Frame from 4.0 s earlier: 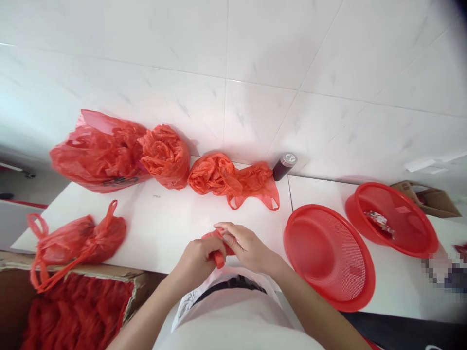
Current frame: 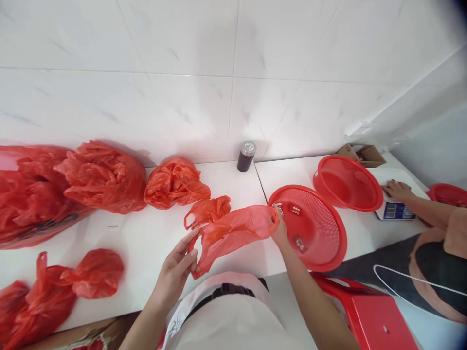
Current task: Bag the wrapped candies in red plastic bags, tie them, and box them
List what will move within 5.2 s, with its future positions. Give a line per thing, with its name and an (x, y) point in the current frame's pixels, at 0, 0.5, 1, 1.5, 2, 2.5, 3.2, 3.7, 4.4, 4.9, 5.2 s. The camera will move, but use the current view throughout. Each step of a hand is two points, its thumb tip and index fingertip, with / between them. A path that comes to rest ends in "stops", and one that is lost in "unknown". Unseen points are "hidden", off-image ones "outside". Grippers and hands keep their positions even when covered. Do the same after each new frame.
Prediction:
small red plastic bag: (233, 231) (226, 236) (235, 231) (243, 229) (241, 237) (232, 241) (226, 249) (210, 263) (191, 292) (188, 296) (192, 293)
handful of wrapped candies: (290, 222) (292, 224) (293, 226) (300, 215) (236, 230) (231, 234) (223, 251) (191, 272) hidden hidden hidden
left hand: (197, 247)/(198, 230) (189, 253)/(187, 238) (203, 244)/(199, 232) (212, 246)/(207, 230) (222, 251)/(213, 227) (202, 253)/(191, 238) (199, 267)/(202, 277) (156, 301)/(163, 304) (208, 281)/(212, 291) (193, 296)/(203, 301) (180, 283)/(189, 273)

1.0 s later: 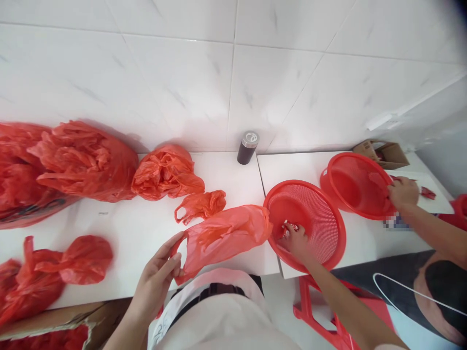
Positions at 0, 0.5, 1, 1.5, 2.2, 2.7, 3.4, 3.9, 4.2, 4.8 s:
small red plastic bag: (221, 236) (230, 237) (226, 246) (217, 247) (212, 252) (176, 289) (153, 319) (153, 318) (164, 306) (173, 260)
handful of wrapped candies: (290, 230) (298, 225) (222, 238) (216, 241) (208, 255) (148, 302) hidden hidden hidden hidden
left hand: (181, 252)/(182, 234) (190, 257)/(189, 233) (200, 265)/(196, 232) (179, 262)/(172, 240) (171, 281)/(177, 289) (95, 342)/(109, 341) (177, 305)/(182, 314) (157, 321)/(169, 327) (148, 297)/(161, 286) (119, 306)/(138, 302)
right hand: (281, 238)/(286, 225) (295, 214)/(295, 211) (221, 234)/(221, 223) (279, 221)/(278, 219) (250, 246)/(244, 242) (256, 276)/(261, 272) outside (153, 317)/(143, 313) (153, 298)/(155, 304) (211, 237)/(214, 246)

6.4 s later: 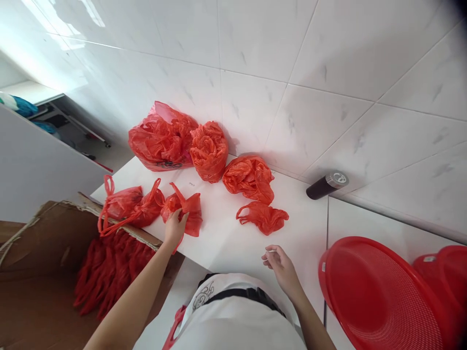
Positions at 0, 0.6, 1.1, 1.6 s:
small red plastic bag: (170, 206) (170, 208) (168, 212) (165, 217)
left hand: (186, 213)/(184, 210) (172, 206)/(164, 207) unknown
right hand: (268, 251)/(266, 252) (264, 256)/(263, 257) (264, 256)/(262, 258) (265, 259)/(264, 261)

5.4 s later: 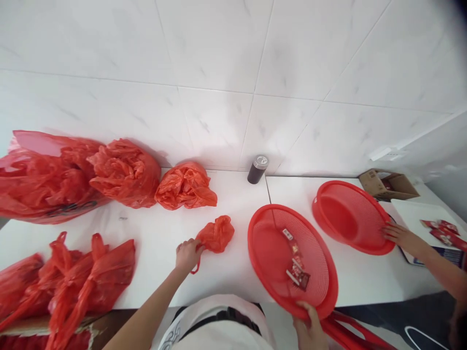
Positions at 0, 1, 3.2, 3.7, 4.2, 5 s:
small red plastic bag: (215, 235) (198, 248) (228, 239) (212, 251) (203, 253) (191, 256)
red plastic colander basket: (293, 261) (306, 236) stops
handful of wrapped candies: (296, 264) (296, 264) (295, 230) (249, 240) (202, 250) (193, 254)
left hand: (204, 245)/(203, 249) (167, 256)/(168, 248) (206, 242)/(214, 236) (205, 254)/(206, 241) (183, 256)/(186, 247) (143, 273)/(144, 280)
right hand: (293, 300)/(297, 293) (236, 253)/(227, 242) (288, 231)/(291, 230) unknown

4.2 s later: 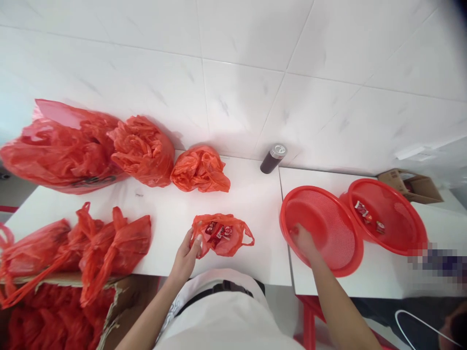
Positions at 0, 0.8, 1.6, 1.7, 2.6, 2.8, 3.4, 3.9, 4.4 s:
small red plastic bag: (221, 234) (216, 234) (214, 245) (214, 247) (206, 256) (209, 243) (206, 235) (212, 235) (210, 234)
handful of wrapped candies: (218, 231) (213, 234) (205, 253) (208, 260) hidden hidden hidden hidden hidden
left hand: (202, 234)/(202, 227) (165, 246)/(165, 252) (177, 245)/(175, 249) (196, 250)/(200, 238) (209, 258)/(210, 259) (201, 241)/(206, 242) (185, 245)/(190, 248) (207, 254)/(209, 237) (197, 238)/(198, 238)

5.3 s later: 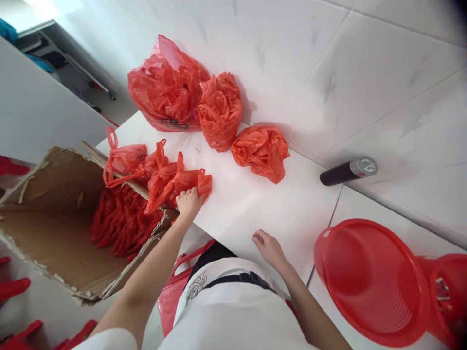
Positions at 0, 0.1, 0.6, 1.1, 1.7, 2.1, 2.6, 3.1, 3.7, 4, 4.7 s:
small red plastic bag: (162, 181) (162, 181) (162, 181) (162, 181) (162, 181) (162, 181) (162, 181) (162, 181) (162, 181) (162, 181) (154, 174)
small red plastic bag: (182, 182) (182, 182) (182, 182) (182, 182) (182, 182) (182, 182) (179, 181) (69, 179) (107, 188) (98, 179) (78, 167)
small red plastic bag: (201, 185) (203, 187) (197, 187) (134, 225) (102, 186) (87, 174) hidden hidden hidden hidden hidden
left hand: (203, 196)/(197, 189) (197, 194)/(196, 190) (189, 196)/(192, 190) (109, 230)/(120, 220) (92, 188)/(97, 184) (70, 167)/(72, 163) (172, 186)/(174, 187) (56, 183)/(58, 177) (109, 187)/(113, 190) (101, 180)/(109, 184) (139, 179)/(146, 175)
right hand: (257, 238)/(255, 240) (257, 240)/(256, 243) (249, 240)/(249, 243) (173, 224)/(170, 216) (173, 226)/(171, 227) (170, 225)/(166, 227) (168, 225)/(164, 223) (167, 223)/(161, 223) stops

